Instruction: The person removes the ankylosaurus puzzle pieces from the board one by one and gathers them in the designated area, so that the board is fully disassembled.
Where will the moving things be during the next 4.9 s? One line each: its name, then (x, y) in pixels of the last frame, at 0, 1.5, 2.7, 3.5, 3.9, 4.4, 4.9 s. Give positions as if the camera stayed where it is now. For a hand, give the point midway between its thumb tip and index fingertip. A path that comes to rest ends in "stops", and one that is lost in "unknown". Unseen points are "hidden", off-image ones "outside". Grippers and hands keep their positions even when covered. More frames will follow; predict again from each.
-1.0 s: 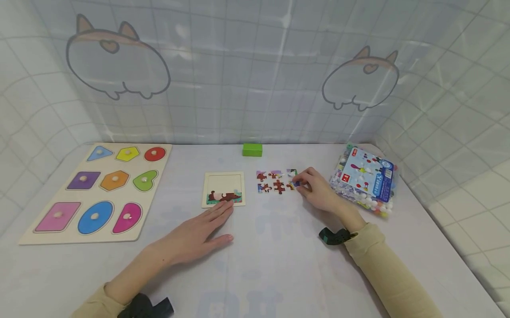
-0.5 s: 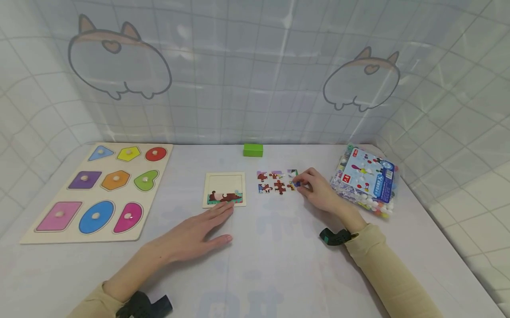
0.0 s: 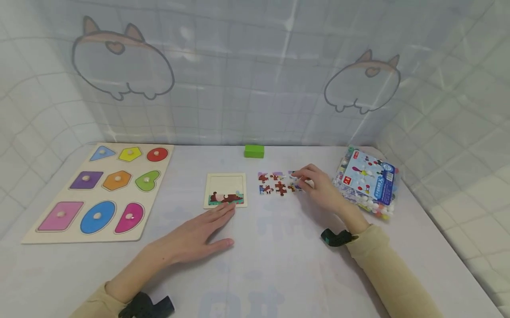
right hand: (286, 181) (208, 192) stops

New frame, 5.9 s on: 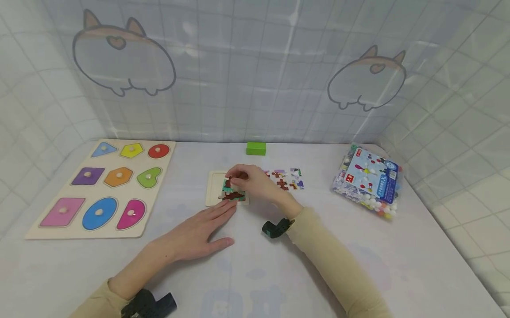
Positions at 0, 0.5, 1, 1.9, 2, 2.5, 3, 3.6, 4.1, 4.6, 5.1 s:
jigsaw corner piece with brown leg and teal grass: (227, 185) (261, 187) (274, 195) (270, 204) stops
right hand: (221, 180) (253, 182) (267, 189) (263, 199) (263, 199) (262, 201) (261, 206) stops

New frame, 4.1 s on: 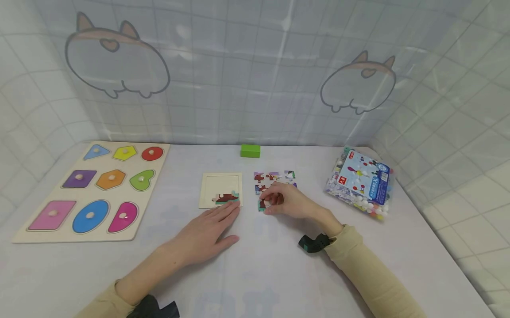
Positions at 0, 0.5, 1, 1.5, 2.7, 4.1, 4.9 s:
right hand: (255, 207) (255, 208) (255, 208) (255, 207) (218, 188) (212, 195) (212, 194)

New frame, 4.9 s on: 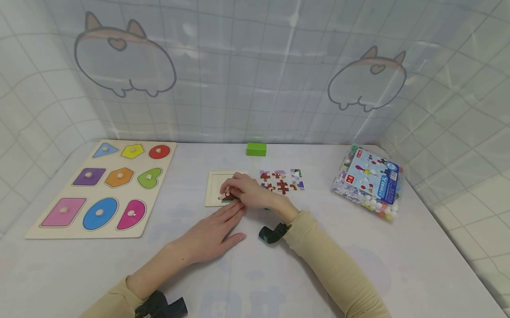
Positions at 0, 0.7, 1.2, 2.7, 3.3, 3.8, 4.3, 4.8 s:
jigsaw edge piece with brown dinosaur body: (229, 197) (228, 196) (228, 196) (228, 195) (246, 185) (279, 187) (290, 195) (288, 203)
right hand: (218, 193) (218, 194) (218, 191) (217, 190) (236, 179) (269, 185) (281, 192) (280, 198)

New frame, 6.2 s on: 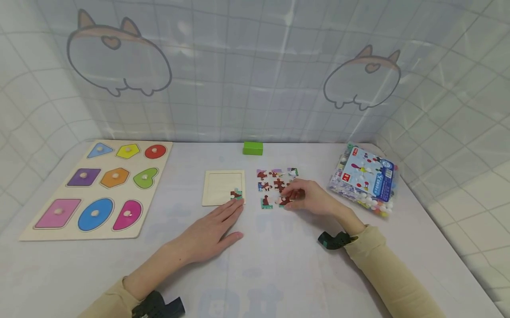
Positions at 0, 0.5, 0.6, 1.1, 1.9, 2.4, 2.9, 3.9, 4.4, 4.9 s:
right hand: (276, 204) (277, 203) (277, 204) (277, 203) (277, 203) (278, 202) (260, 192) (226, 197) stops

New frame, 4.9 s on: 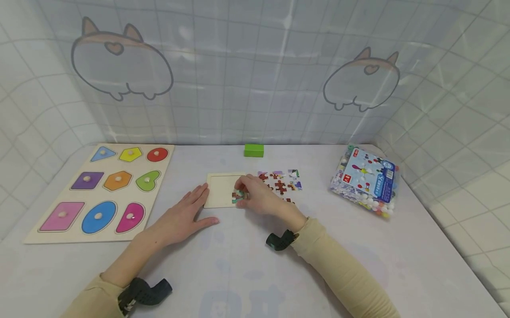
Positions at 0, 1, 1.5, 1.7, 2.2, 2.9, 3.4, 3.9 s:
jigsaw corner piece with teal plants and brown patch: (237, 196) (236, 193) (274, 189) (289, 189) (300, 197) (299, 200) (300, 200) hidden
right hand: (228, 199) (227, 196) (265, 190) (280, 191) (294, 193) (293, 198) (291, 201) unknown

